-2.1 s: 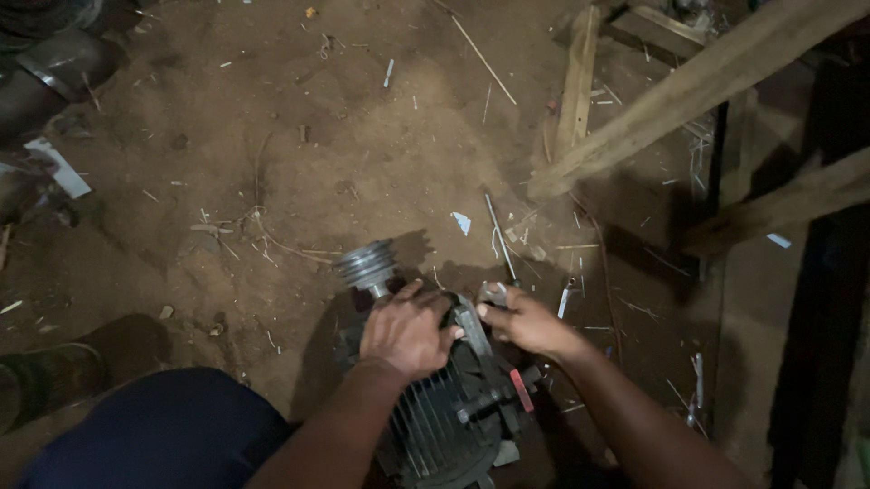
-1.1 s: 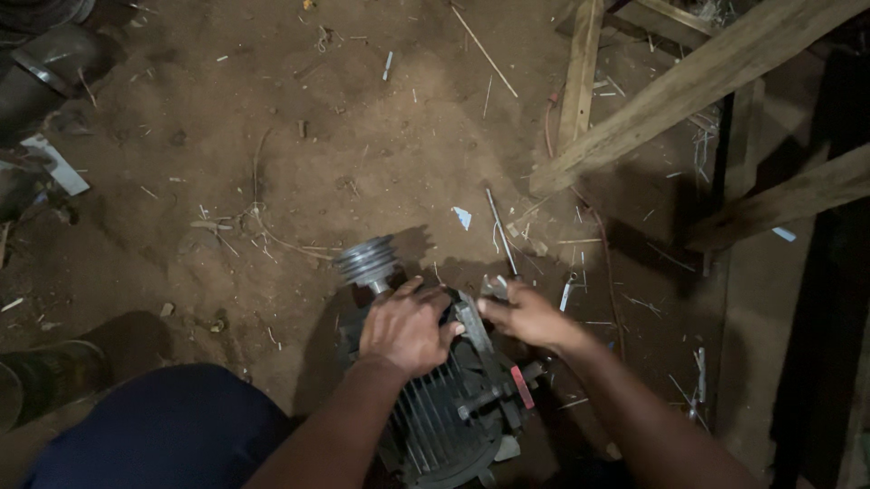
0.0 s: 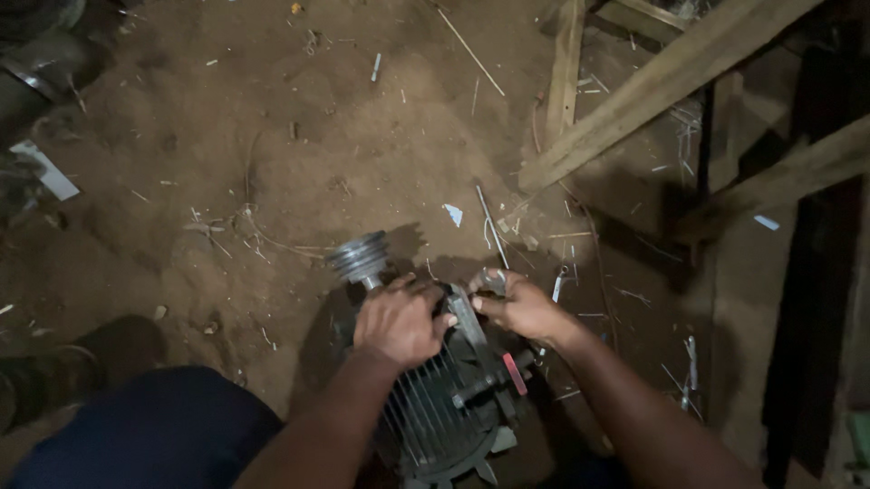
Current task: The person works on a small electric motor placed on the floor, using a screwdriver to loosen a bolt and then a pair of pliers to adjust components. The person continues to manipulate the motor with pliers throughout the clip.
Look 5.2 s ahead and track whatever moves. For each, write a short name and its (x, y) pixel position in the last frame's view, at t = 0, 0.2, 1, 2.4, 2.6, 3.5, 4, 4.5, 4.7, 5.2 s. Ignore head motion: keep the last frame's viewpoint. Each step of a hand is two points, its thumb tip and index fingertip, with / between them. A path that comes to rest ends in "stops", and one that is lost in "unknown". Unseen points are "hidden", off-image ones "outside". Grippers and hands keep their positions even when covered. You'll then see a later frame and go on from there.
grey finned electric motor with pulley: (426, 379) (425, 377) (434, 366) (426, 384) (426, 384) (432, 384) (426, 392) (426, 411) (426, 421) (434, 438)
silver open-ended wrench: (492, 281) (494, 280) (477, 273) (497, 263) (498, 254) outside outside (652, 317) (588, 334) (535, 385)
left hand: (449, 320)/(435, 294) (451, 317)/(436, 292) (440, 315)/(434, 287) (438, 304)/(431, 273) (467, 294)/(462, 269) (458, 324)/(433, 287) (453, 322)/(424, 289) (468, 321)/(438, 286) (473, 320)/(438, 281) (475, 345)/(448, 279)
right hand: (473, 304)/(471, 294) (476, 308)/(469, 293) (464, 293)/(459, 279) (481, 293)/(477, 281) (486, 286)/(480, 274) (867, 406)/outside (838, 398)/outside (649, 340)/(643, 317) (600, 375)/(602, 365) outside/(496, 442)

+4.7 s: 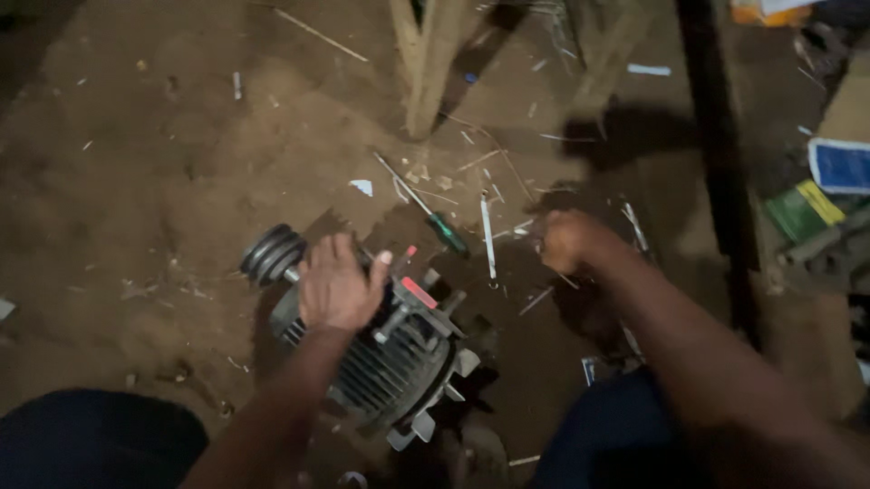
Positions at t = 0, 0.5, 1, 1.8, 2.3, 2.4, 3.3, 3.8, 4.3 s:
grey finned electric motor with pulley: (367, 337) (382, 349) (380, 348) (372, 333) (376, 326) (376, 330) (378, 332) (375, 332) (369, 328)
silver open-ended wrench: (533, 230) (505, 294) stops
left hand: (393, 247)/(352, 227) (405, 267)/(360, 222) (407, 266)/(358, 226) (408, 270)/(364, 237) (408, 263)/(367, 236) (405, 268)/(364, 232) (402, 263)/(363, 220) (403, 268)/(363, 233) (410, 266)/(369, 237)
right hand: (547, 256)/(549, 248) (476, 402)/(487, 356) (450, 410)/(462, 355) (467, 367)/(494, 358) (490, 336)/(484, 345) (486, 336)/(475, 346) (470, 326)/(467, 353) (477, 347)/(477, 353) (447, 393)/(443, 392)

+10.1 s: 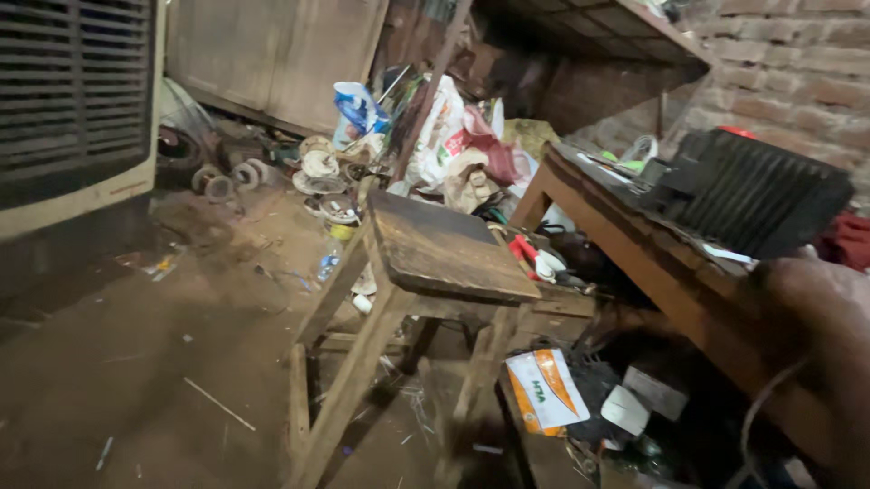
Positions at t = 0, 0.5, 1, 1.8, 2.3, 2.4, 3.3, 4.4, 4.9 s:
red-handled pliers: hidden hidden (648, 271) outside outside outside outside outside outside
right hand: (779, 246)/(771, 242) (800, 198)/(800, 197) (661, 286)/(657, 285) outside outside outside outside outside unknown

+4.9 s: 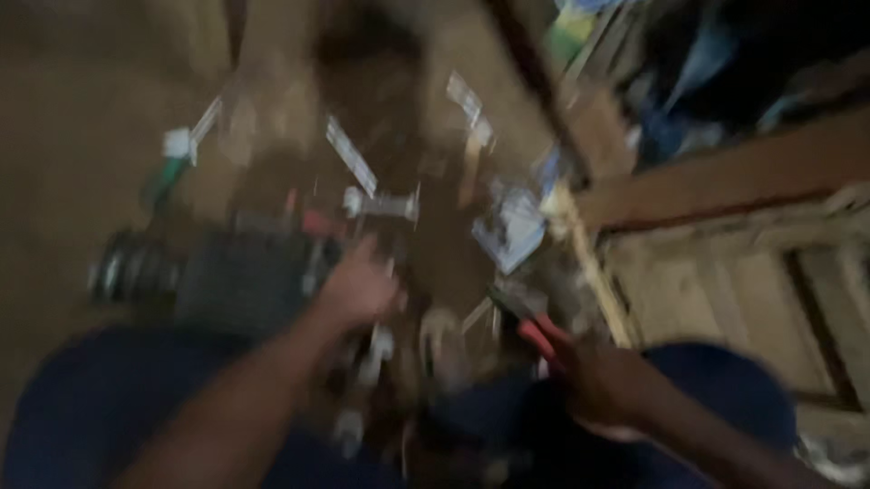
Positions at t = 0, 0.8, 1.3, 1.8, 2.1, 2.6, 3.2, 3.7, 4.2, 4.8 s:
grey finned electric motor with pulley: (258, 283) (259, 289) (251, 291) (253, 293) (251, 292) (244, 294) (247, 292) (249, 292) (243, 295) (250, 289)
red-handled pliers: (536, 330) (435, 326) (431, 322) (429, 318) (426, 336) (412, 364) (428, 343) (428, 340) (431, 356) (485, 264)
left hand: (398, 320)/(387, 307) (377, 297)/(373, 293) (377, 302)/(374, 295) (374, 305)/(374, 295) (377, 302)/(375, 296) (378, 307)/(378, 302) (377, 318)/(376, 310) (377, 316)/(378, 310) (377, 310)/(373, 306) (384, 309)/(385, 261)
right hand: (556, 394)/(511, 333) (467, 355)/(434, 312) (463, 350)/(426, 315) (445, 340)/(426, 305) (445, 374)/(432, 337) (428, 387)/(406, 367) (445, 375)/(419, 343) (441, 377)/(425, 364) (462, 391)/(443, 375) (508, 291)/(475, 272)

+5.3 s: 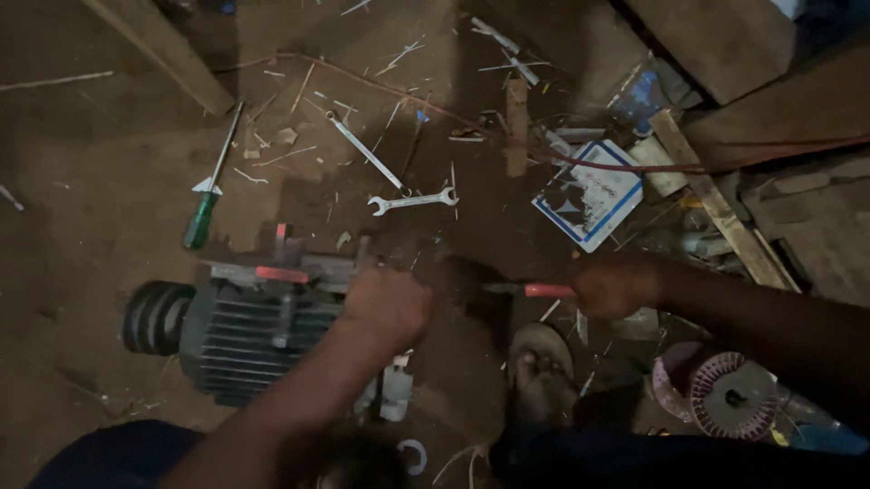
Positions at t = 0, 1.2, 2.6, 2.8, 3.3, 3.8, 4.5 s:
grey finned electric motor with pulley: (272, 333) (278, 344) (279, 336) (277, 335) (276, 335) (277, 335) (301, 332)
red-handled pliers: (538, 289) (513, 270) (536, 321) (530, 337) (489, 292) (465, 293) (489, 315)
left hand: (417, 316)/(411, 316) (376, 412)/(394, 357) (419, 315)/(402, 283) (416, 287)/(403, 270) (411, 306)/(407, 285) (409, 301)/(409, 287) (435, 293)/(431, 286)
right hand: (569, 297)/(512, 277) (565, 295)/(524, 277) (568, 386)/(519, 334) (567, 358)/(514, 328) (531, 299)/(491, 280) (508, 307)/(475, 290) (528, 329)/(491, 322)

